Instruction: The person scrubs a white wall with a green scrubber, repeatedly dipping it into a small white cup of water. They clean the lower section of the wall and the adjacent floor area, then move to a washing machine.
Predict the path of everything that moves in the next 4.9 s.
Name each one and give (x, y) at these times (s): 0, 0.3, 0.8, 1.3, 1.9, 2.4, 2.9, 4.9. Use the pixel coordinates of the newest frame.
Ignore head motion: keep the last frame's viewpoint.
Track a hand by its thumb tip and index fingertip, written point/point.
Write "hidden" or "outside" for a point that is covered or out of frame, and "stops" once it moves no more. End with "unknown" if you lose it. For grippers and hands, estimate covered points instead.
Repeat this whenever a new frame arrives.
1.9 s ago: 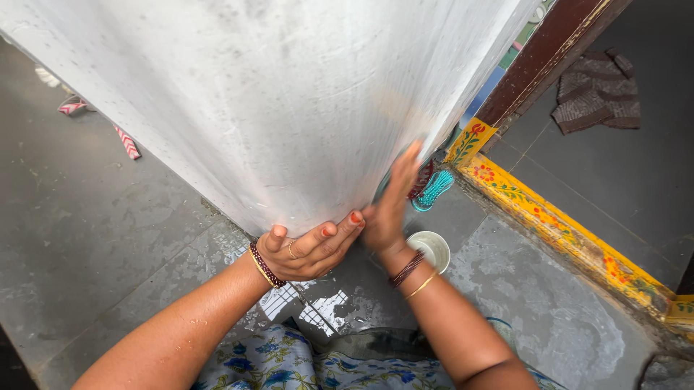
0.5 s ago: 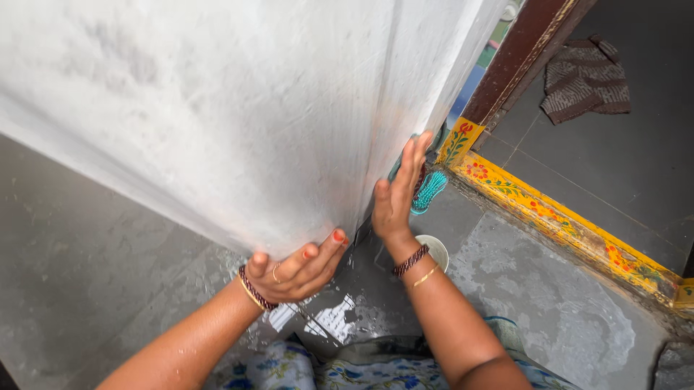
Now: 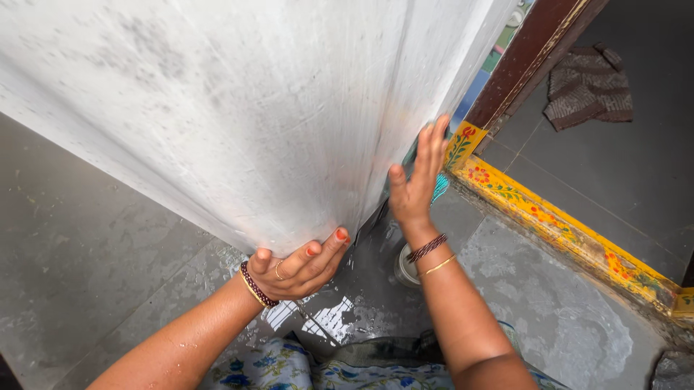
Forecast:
green scrubber pad: (411, 158) (406, 166) (454, 57) (452, 98) hidden hidden (383, 195) outside
left hand: (343, 250)/(344, 235) (342, 252)/(344, 234) (340, 254)/(342, 237) (341, 250)/(340, 238) (339, 251)/(343, 229) (340, 263)/(345, 237) (343, 270)/(349, 252) (334, 263)/(337, 245)
right hand: (394, 168)/(428, 123) (391, 170)/(422, 128) (446, 97)/(482, 43) (469, 102)/(473, 74) (425, 166)/(423, 154) (467, 16)/outside (371, 215)/(399, 175) outside

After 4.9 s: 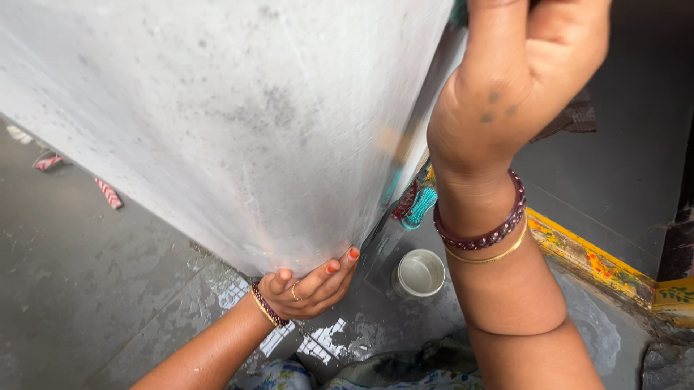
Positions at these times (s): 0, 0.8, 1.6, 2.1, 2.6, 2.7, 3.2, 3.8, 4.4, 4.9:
green scrubber pad: (460, 13) (462, 38) hidden hidden hidden hidden (401, 216) hidden hidden (390, 216)
left hand: (348, 273)/(351, 255) (350, 271)/(351, 254) (346, 273)/(350, 254) (347, 272)/(349, 256) (349, 271)/(352, 253) (350, 270)/(353, 251) (354, 263)/(356, 248) (360, 256)/(361, 247) (361, 260)/(363, 243) (365, 260)/(368, 237)
right hand: outside/(499, 13) (458, 43)/(474, 39) unknown

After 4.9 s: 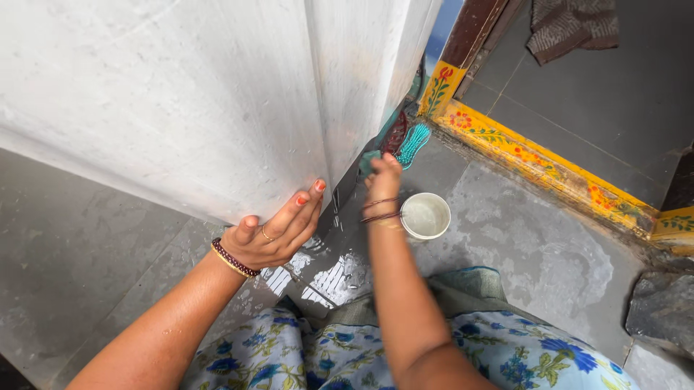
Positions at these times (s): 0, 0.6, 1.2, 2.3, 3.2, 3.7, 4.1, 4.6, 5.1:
green scrubber pad: (370, 163) (367, 155) (371, 157) (363, 172) (368, 173) (361, 179) (356, 187) (351, 197) (346, 206)
right hand: (379, 155)/(382, 150) (366, 163)/(370, 155) (367, 165)/(371, 158) (365, 167)/(372, 164) (366, 173)/(371, 166) (360, 179)/(357, 169) (358, 196)/(353, 175) (349, 197)/(345, 180) (349, 214)/(343, 210)

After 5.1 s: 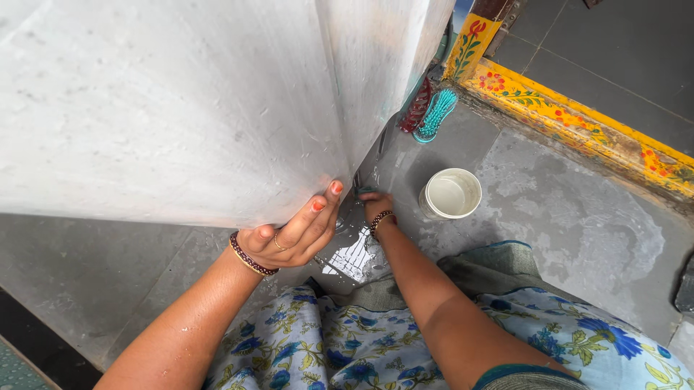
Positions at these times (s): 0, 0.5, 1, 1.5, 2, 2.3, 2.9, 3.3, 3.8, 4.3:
green scrubber pad: (363, 193) (359, 193) (355, 190) (351, 186) (350, 180) (353, 185) (379, 144) (361, 173) (357, 172) (383, 132)
left hand: (334, 212)/(334, 187) (332, 207)/(332, 182) (326, 214)/(329, 190) (318, 221)/(319, 194) (315, 219)/(314, 200) (314, 220)/(314, 199) (317, 216)/(317, 198) (322, 219)/(318, 198) (318, 219)/(315, 195) (317, 212)/(316, 195)
right hand: (367, 200)/(360, 196) (365, 201)/(354, 190) (366, 194)/(358, 190) (363, 173)/(356, 173) (363, 174)/(359, 172) (357, 185)/(357, 182) (379, 138)/(390, 130) (331, 208)/(354, 170) (333, 207)/(353, 170) (358, 159)/(377, 128)

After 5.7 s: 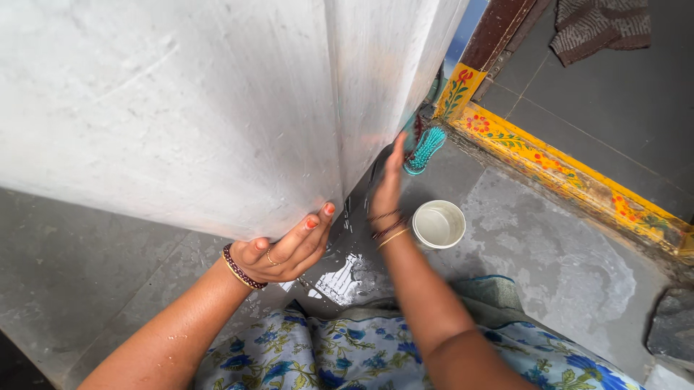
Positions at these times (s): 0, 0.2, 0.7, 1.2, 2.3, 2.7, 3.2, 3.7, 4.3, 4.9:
green scrubber pad: (401, 141) (395, 148) (391, 150) (385, 159) (239, 202) outside (147, 216) (45, 164) (149, 184) (219, 215)
left hand: (323, 231)/(326, 208) (323, 232)/(327, 209) (323, 231)/(325, 210) (318, 237)/(321, 215) (289, 254)/(249, 221) (110, 174)/outside (204, 223)/(125, 199) (114, 180)/(36, 145) (237, 247)/(148, 173) (299, 244)/(226, 213)
right hand: (396, 155)/(400, 133) (383, 166)/(394, 145) (388, 164)/(398, 141) (393, 154)/(400, 148) (309, 240)/(320, 235) (246, 219)/(262, 195) (248, 208)/(262, 184) (264, 206)/(285, 182) (263, 224)/(260, 199) (275, 256)/(277, 198)

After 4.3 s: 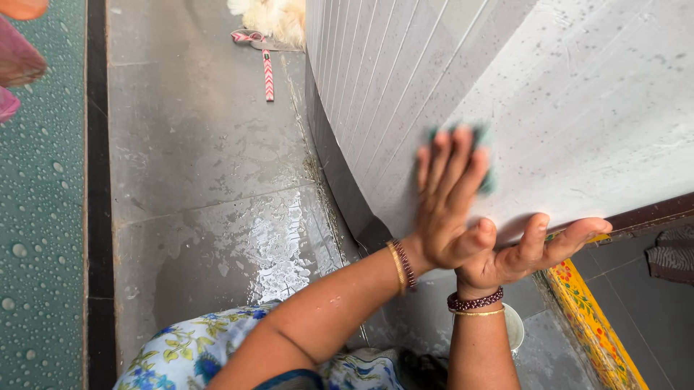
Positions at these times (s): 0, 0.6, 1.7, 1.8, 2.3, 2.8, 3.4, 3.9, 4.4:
green scrubber pad: (461, 158) (422, 200) (570, 56) (593, 34) (424, 194) (452, 166) (620, 48) (418, 258) (507, 59)
left hand: (483, 230)/(464, 152) (452, 257)/(441, 203) (573, 102)/(573, 31) (545, 148)/(549, 59) (414, 229)/(448, 200) (458, 240)/(476, 183) (551, 145)/(574, 66) (405, 270)/(435, 267) (512, 128)/(489, 45)
right hand: (491, 228)/(543, 214) (507, 254)/(567, 222) (572, 281)/(589, 222) (571, 281)/(591, 223) (561, 272)/(595, 220) (549, 270)/(597, 229) (542, 268)/(594, 233) (541, 270)/(593, 236) (540, 265)/(585, 233)

